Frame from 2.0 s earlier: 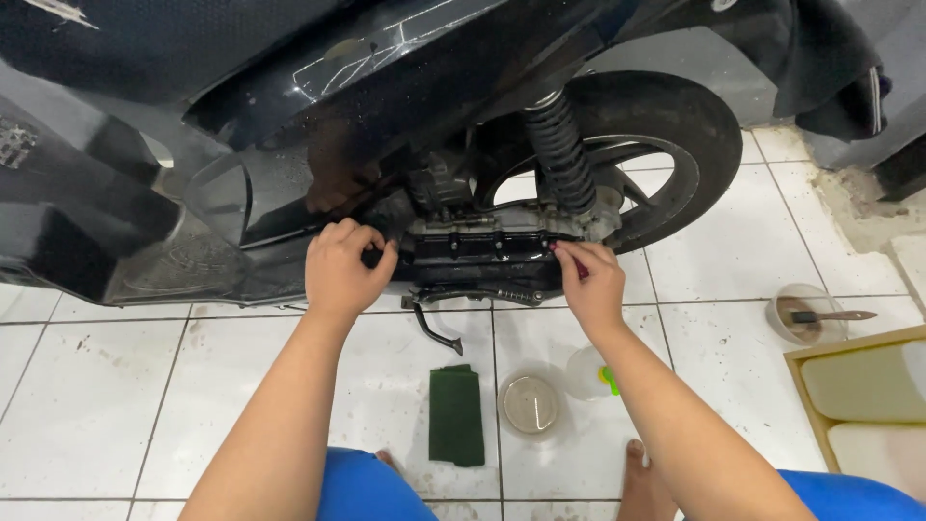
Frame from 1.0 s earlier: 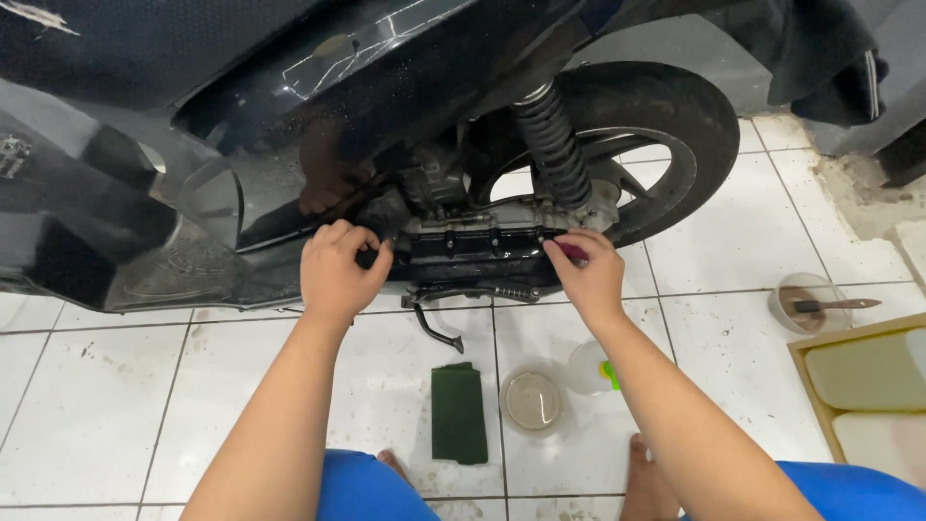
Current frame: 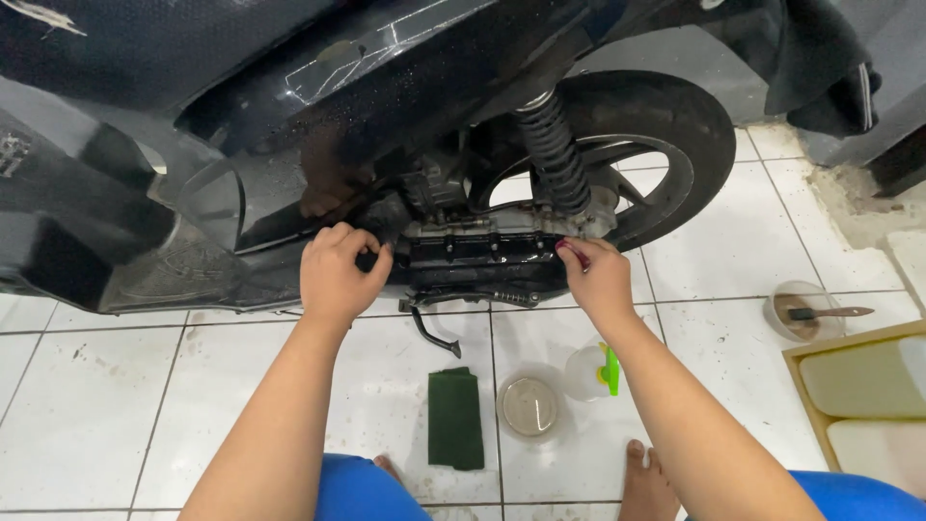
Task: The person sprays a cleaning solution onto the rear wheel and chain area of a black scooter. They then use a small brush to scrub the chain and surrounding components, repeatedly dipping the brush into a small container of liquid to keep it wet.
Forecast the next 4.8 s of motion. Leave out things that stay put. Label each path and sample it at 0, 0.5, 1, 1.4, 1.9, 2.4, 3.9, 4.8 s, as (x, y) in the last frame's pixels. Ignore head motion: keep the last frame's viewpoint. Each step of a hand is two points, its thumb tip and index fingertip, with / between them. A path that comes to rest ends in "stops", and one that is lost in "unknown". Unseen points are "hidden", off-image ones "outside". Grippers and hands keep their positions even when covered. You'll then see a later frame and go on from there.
small magenta scrubbing brush: (567, 250) (569, 249) (569, 254) (573, 249) (571, 260) (575, 253) (550, 282) (530, 269)
right hand: (561, 249)/(566, 238) (560, 245)/(563, 238) (558, 247)/(563, 243) (559, 243)/(566, 239) (562, 253)/(566, 250) (563, 257)/(565, 249) (548, 284)/(544, 274) (527, 267)/(526, 258)

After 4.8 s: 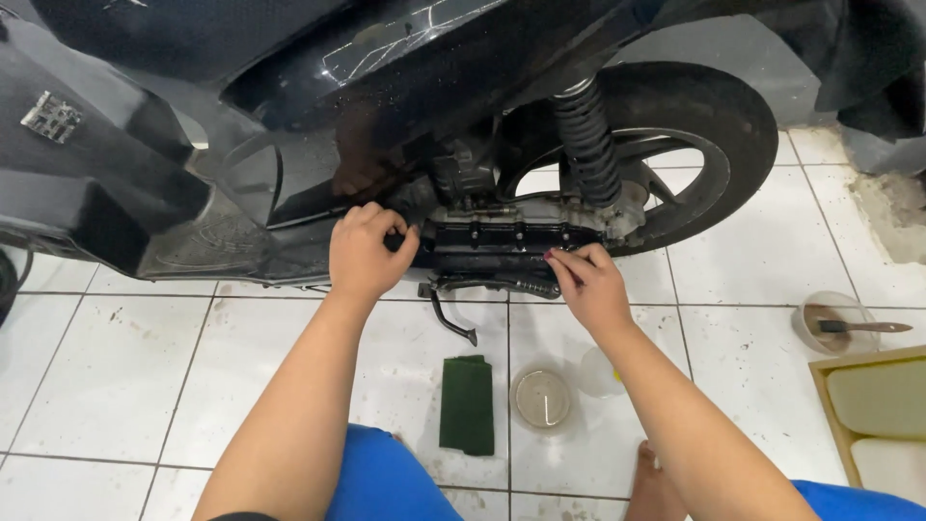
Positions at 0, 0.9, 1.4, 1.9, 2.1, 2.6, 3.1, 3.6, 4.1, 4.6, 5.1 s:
small magenta scrubbing brush: (556, 260) (525, 263) (538, 261) (512, 258) (522, 259) (505, 258) (503, 267) (511, 269) (536, 359) (531, 399) (535, 395)
right hand: (552, 258)/(552, 250) (520, 261)/(517, 254) (535, 259)/(532, 252) (507, 256)/(505, 249) (516, 256)/(513, 248) (503, 257)/(499, 250) (499, 266)/(496, 261) (506, 269)/(507, 251) (520, 356)/(525, 347) (530, 399)/(530, 397) (533, 402)/(534, 384)

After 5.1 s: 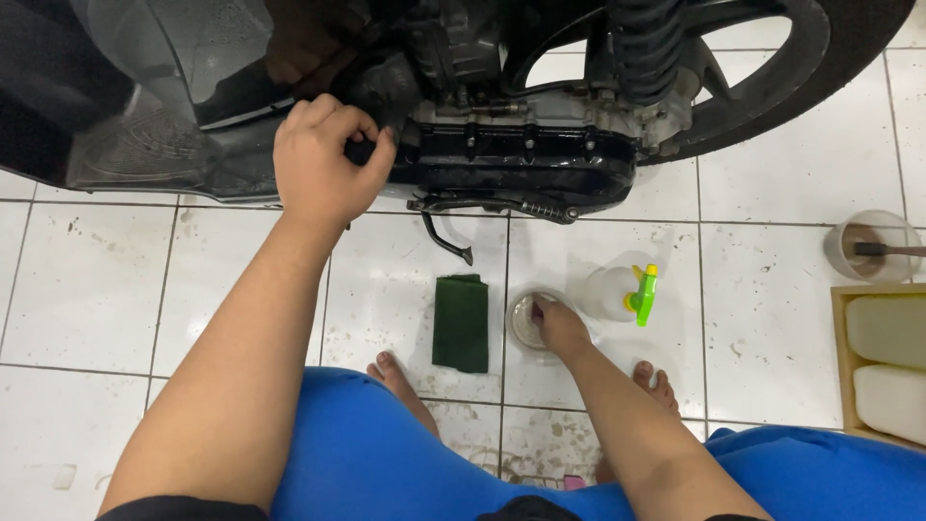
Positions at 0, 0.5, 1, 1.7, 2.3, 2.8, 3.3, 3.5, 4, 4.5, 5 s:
small magenta scrubbing brush: (537, 313) (539, 313) (540, 308) (524, 324) (522, 327) (520, 327) (525, 322) (530, 312) (536, 315) (561, 281) (587, 161)
left hand: (385, 129)/(372, 144) (388, 132)/(373, 147) (390, 127)/(378, 141) (389, 130)/(373, 142) (389, 129)/(373, 142) (390, 129)/(372, 143) (390, 128)/(376, 140) (389, 128)/(377, 142) (389, 126)/(375, 140) (393, 130)/(383, 138) (400, 128)/(389, 133)
right hand: (535, 320)/(536, 300) (542, 304)/(533, 301) (538, 319)/(538, 308) (531, 324)/(521, 317) (528, 322)/(523, 312) (522, 335)/(524, 320) (527, 328)/(526, 318) (529, 316)/(527, 305) (528, 311)/(533, 303) (551, 270)/(550, 255) (568, 156)/(578, 136)

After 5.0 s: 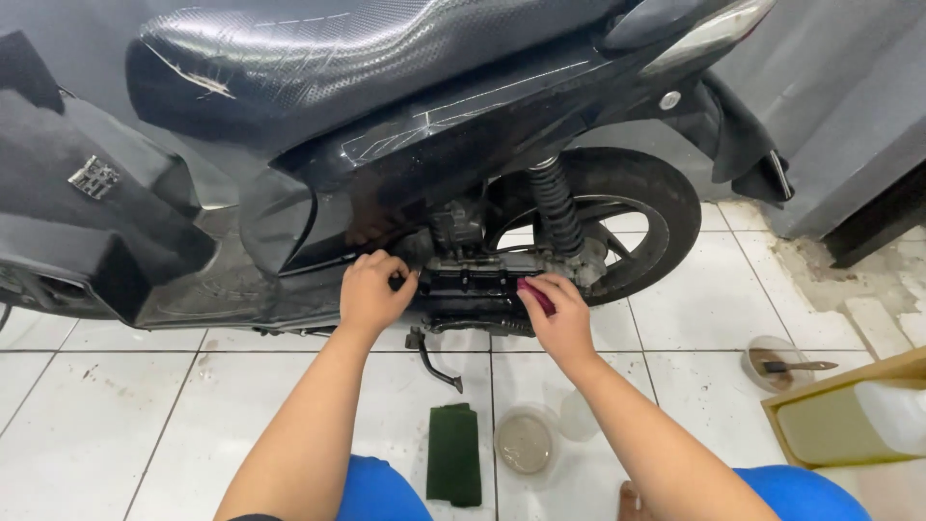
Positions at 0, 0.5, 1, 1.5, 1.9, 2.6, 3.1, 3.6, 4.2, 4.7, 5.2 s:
small magenta scrubbing brush: (534, 294) (521, 295) (526, 277) (527, 274) (526, 269) (520, 266) (518, 264) hidden hidden (525, 277) (520, 293)
right hand: (522, 291)/(526, 279) (515, 293)/(515, 283) (518, 272)/(519, 268) (515, 269)/(517, 265) (517, 265)/(519, 262) (517, 263)/(515, 261) (512, 262)/(509, 260) (516, 263)/(516, 264) (514, 259)/(512, 260) (518, 270)/(517, 270) (513, 289)/(511, 287)

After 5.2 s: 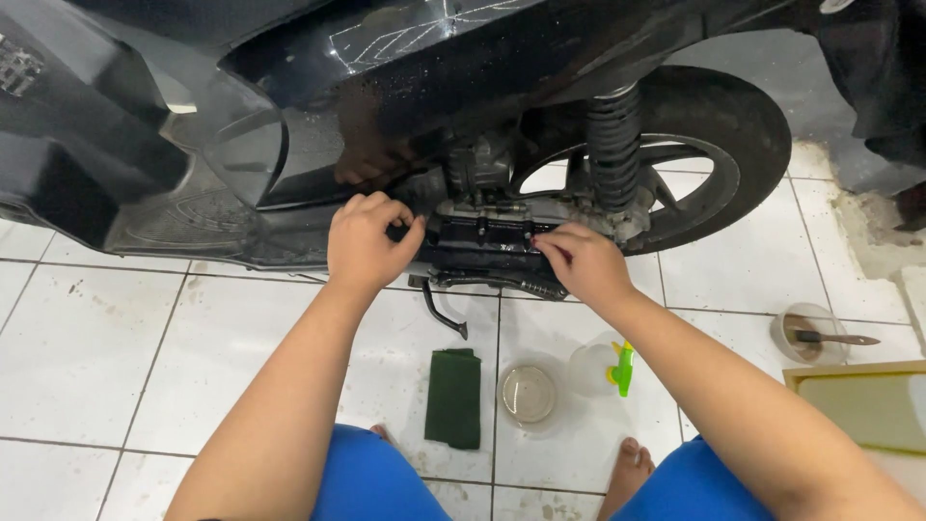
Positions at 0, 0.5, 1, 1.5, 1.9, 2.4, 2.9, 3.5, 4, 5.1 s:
small magenta scrubbing brush: (547, 247) (552, 254) (540, 257) (539, 257) (535, 259) (524, 269) (514, 261) (512, 264) (485, 257) (485, 251)
left hand: (419, 222)/(409, 228) (419, 224)/(408, 228) (418, 222)/(409, 227) (419, 227)/(409, 228) (424, 239)/(411, 229) (416, 251)/(413, 227) (412, 256)/(418, 232) stops
right hand: (539, 243)/(536, 240) (552, 255)/(548, 253) (540, 260)/(538, 259) (541, 261)/(540, 260) (537, 265)/(536, 263) (528, 272)/(525, 271) (518, 266)/(517, 266) (517, 268)/(516, 266) (485, 262)/(487, 259) (486, 253)/(491, 258)

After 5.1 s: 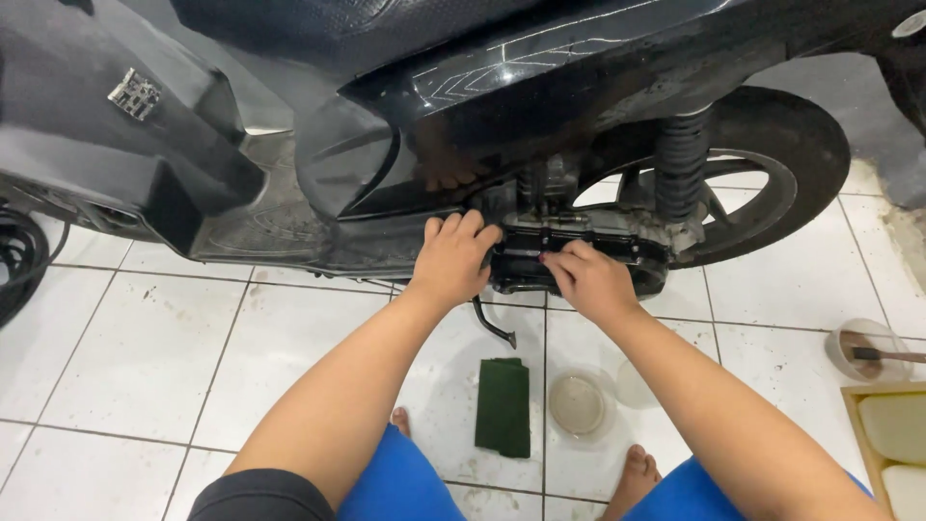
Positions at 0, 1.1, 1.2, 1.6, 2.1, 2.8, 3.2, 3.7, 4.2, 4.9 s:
small magenta scrubbing brush: (547, 260) (557, 255) (558, 256) (541, 267) (508, 265) (502, 271) (508, 264) (516, 255) (518, 256) (507, 258)
left hand: (482, 268)/(491, 241) (483, 269)/(491, 242) (483, 269)/(491, 243) (475, 272)/(489, 240) (467, 279)/(450, 261) (474, 274)/(446, 258) stops
right hand: (549, 262)/(553, 267) (553, 252)/(553, 248) (561, 255)/(559, 252) (545, 270)/(544, 270) (519, 268)/(515, 269) (504, 272)/(506, 274) (503, 266)/(509, 271) (524, 258)/(523, 260) (509, 251)/(510, 252) (510, 259)/(508, 258)

